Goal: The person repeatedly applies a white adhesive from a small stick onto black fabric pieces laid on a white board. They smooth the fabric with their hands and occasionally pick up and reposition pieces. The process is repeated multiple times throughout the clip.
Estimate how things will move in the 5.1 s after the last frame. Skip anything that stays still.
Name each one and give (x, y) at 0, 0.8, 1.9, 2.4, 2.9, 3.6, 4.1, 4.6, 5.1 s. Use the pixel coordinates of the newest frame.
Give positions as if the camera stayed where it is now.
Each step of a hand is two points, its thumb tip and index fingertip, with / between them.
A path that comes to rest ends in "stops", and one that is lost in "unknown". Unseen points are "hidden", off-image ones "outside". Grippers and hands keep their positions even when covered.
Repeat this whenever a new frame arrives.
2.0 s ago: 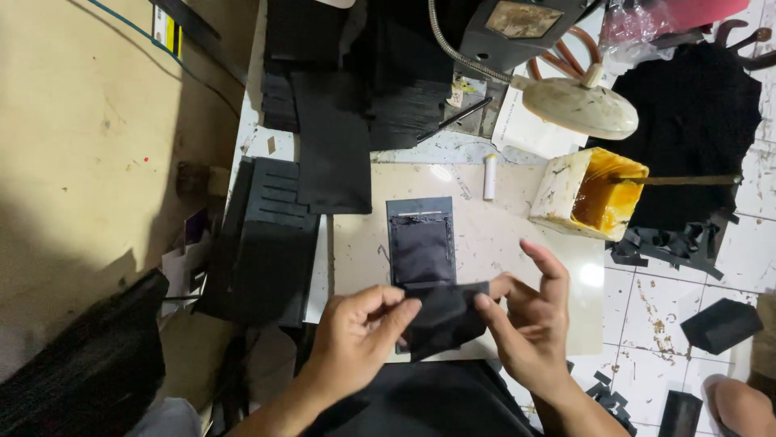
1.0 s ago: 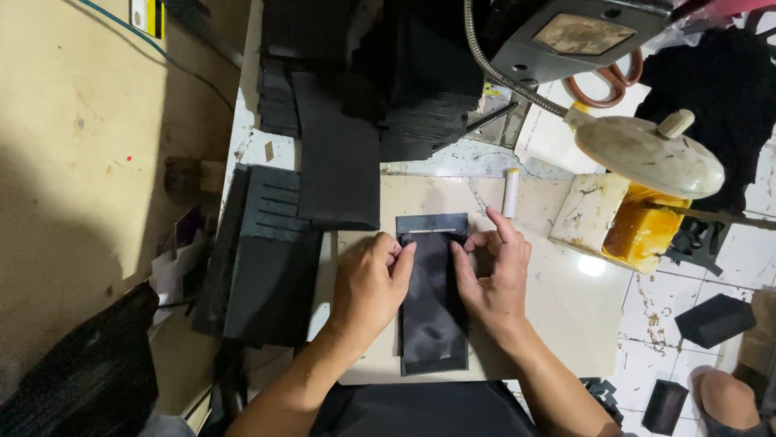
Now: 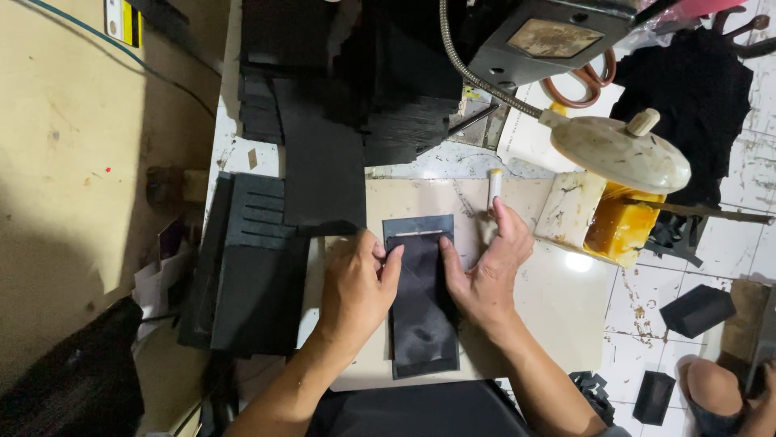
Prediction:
black slotted wallet panel with fabric lining: (422, 297) (417, 309) (417, 309) (417, 309) (417, 309) (417, 309) (438, 301) (403, 318) (382, 266)
small white glue stick: (495, 188) (495, 188) (495, 188) (495, 188) (495, 188) (495, 188) (493, 192) (671, 245) (633, 214)
left hand: (403, 250)/(381, 257) (410, 292)/(399, 265) (329, 301)/(304, 271) (435, 333)/(411, 249) outside/(493, 389) (348, 332)/(325, 275) (426, 293)/(418, 278) (443, 343)/(463, 304) (427, 276)/(428, 241)
right hand: (440, 237)/(496, 195) (405, 239)/(457, 188) (341, 210)/(343, 165) (488, 282)/(470, 222) (406, 244)/(399, 203) (473, 253)/(476, 205) (474, 208)/(499, 181) (637, 275)/(668, 240) (625, 215)/(636, 198)

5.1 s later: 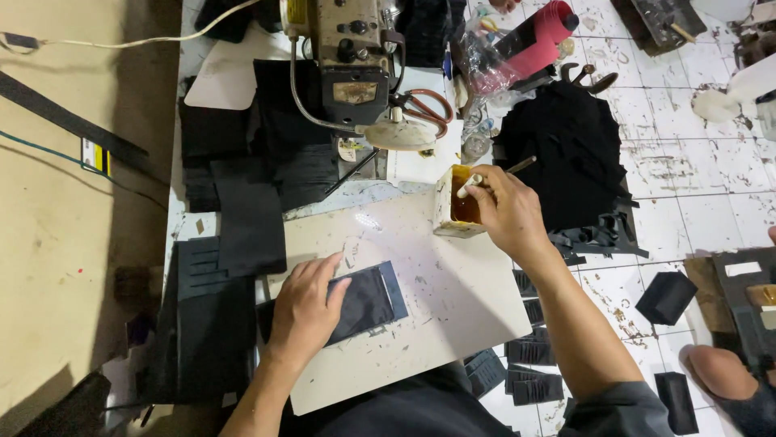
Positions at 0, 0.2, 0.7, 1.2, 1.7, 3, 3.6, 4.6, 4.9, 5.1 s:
small white glue stick: (469, 186) (465, 187) (476, 197) (397, 257) (375, 249) (379, 259) (384, 279) (459, 188) (460, 189) (468, 189)
left hand: (347, 282)/(340, 254) (333, 282)/(330, 261) (347, 279)/(343, 259) (369, 291)/(352, 257) stops
right hand: (464, 188)/(467, 175) (472, 188)/(468, 171) (483, 194)/(483, 182) (405, 253)/(399, 236) (384, 249)/(379, 237) (388, 266)/(377, 252) (399, 280)/(388, 268) (457, 189)/(460, 175) (460, 191)/(461, 177) (475, 186)/(473, 174)

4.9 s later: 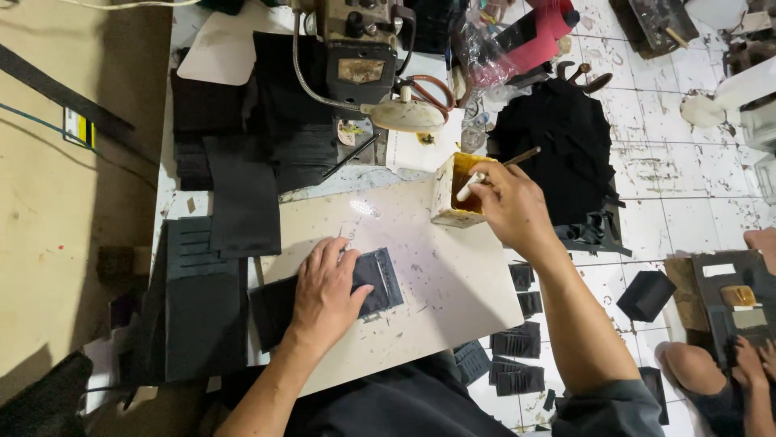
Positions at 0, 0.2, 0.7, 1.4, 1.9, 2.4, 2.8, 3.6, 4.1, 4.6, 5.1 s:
black slotted wallet panel with fabric lining: (326, 297) (326, 297) (326, 297) (326, 297) (326, 297) (326, 297) (371, 308) (362, 297) stops
small white glue stick: (470, 186) (481, 186) (389, 243) (398, 288) (392, 277) (459, 241) (477, 183) (424, 261) (385, 223) (387, 240) (400, 282)
left hand: (369, 290)/(356, 256) (368, 289)/(356, 255) (368, 287)/(354, 252) (367, 285)/(352, 252) (365, 286)/(350, 251) (364, 288)/(349, 257) (367, 289)/(354, 243) (351, 265)/(325, 222) stops
right hand: (468, 188)/(469, 174) (484, 184)/(483, 172) (391, 245)/(386, 231) (410, 285)/(393, 275) (399, 279)/(389, 266) (461, 241)/(461, 230) (485, 187)/(481, 173) (426, 260)/(420, 246) (386, 219)/(385, 207) (389, 238)/(386, 226) (405, 282)/(396, 268)

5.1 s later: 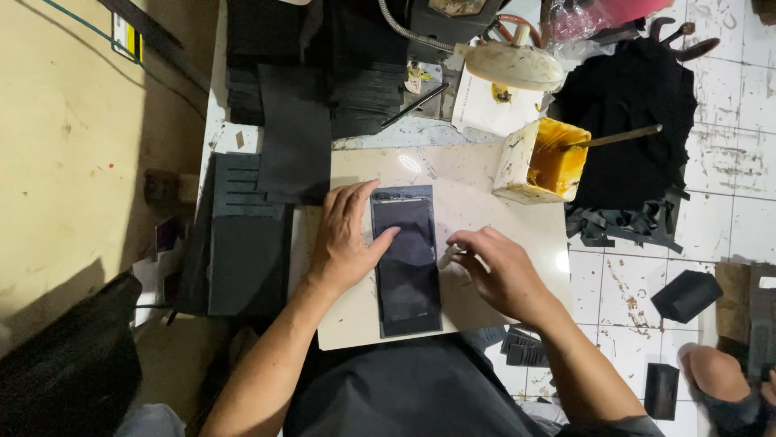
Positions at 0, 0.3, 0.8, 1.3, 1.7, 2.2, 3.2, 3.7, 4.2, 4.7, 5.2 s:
small white glue stick: (450, 255) (482, 242) (385, 206) (392, 253) (466, 232) (458, 156) (454, 166) stops
left hand: (397, 231)/(380, 181) (377, 203)/(357, 163) (372, 201)/(352, 157) (372, 199)/(352, 157) (363, 195)/(356, 160) (375, 207)/(378, 169) (399, 296)/(400, 288) (383, 233)/(375, 239) (380, 221)/(368, 229) (383, 221)/(368, 229) (362, 214)/(353, 206)
right hand: (455, 256)/(449, 241) (482, 241)/(487, 229) (387, 209)/(383, 201) (389, 254)/(384, 243) (466, 242)/(467, 231) (454, 177)/(452, 169) (444, 305)/(433, 249) (419, 225)/(442, 178) (414, 211)/(432, 171) (413, 210)/(445, 164) (416, 209)/(441, 165)

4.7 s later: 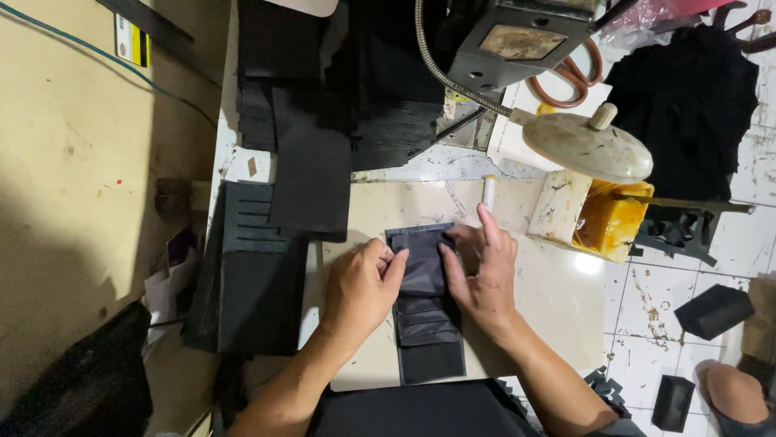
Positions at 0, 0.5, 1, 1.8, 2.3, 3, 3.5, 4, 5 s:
left hand: (406, 257)/(389, 265) (386, 256)/(375, 245) (440, 314)/(414, 256) (393, 274)/(392, 237) (372, 252)/(386, 217) (394, 279)/(407, 245) (401, 289)/(388, 245) (404, 294)/(405, 255) (488, 410)/(483, 326)
right hand: (440, 246)/(482, 205) (443, 247)/(478, 207) (455, 255)/(481, 213) (443, 232)/(500, 177) (397, 236)/(413, 189) (450, 278)/(485, 238) (492, 272)/(523, 247) (471, 260)/(481, 233) (491, 253)/(479, 199)

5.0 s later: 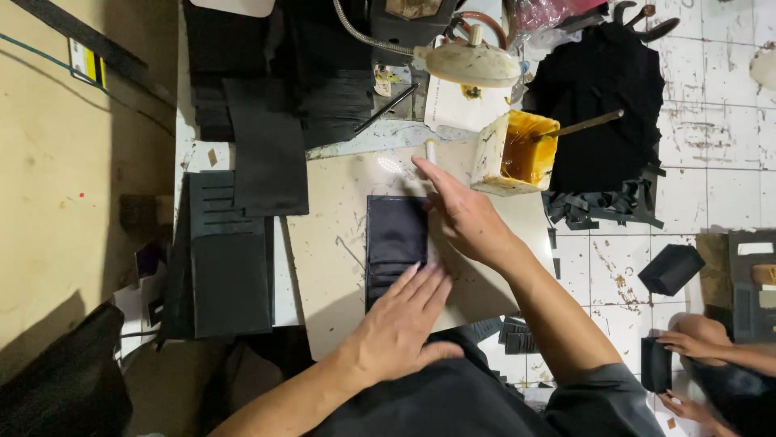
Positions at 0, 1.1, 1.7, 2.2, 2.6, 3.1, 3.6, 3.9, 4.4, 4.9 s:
black slotted wallet panel with fabric lining: (398, 267) (398, 267) (398, 267) (398, 267) (399, 282) (336, 254) stops
left hand: (461, 350)/(447, 278) (354, 297)/(351, 272) (333, 288)/(320, 257) (356, 257)/(329, 224) (389, 239)/(379, 232) (397, 350)/(396, 316) (389, 354)/(399, 317) (381, 351)/(376, 335) (361, 340)/(350, 342) (383, 321)/(375, 310)
right hand: (443, 213)/(419, 161) (402, 225)/(389, 165) (351, 241)/(358, 179) (484, 222)/(460, 192) (468, 239)/(457, 212) (435, 248)/(445, 205) (395, 235)/(408, 178) (325, 295)/(316, 239) (282, 265)/(283, 192) (371, 256)/(349, 202)

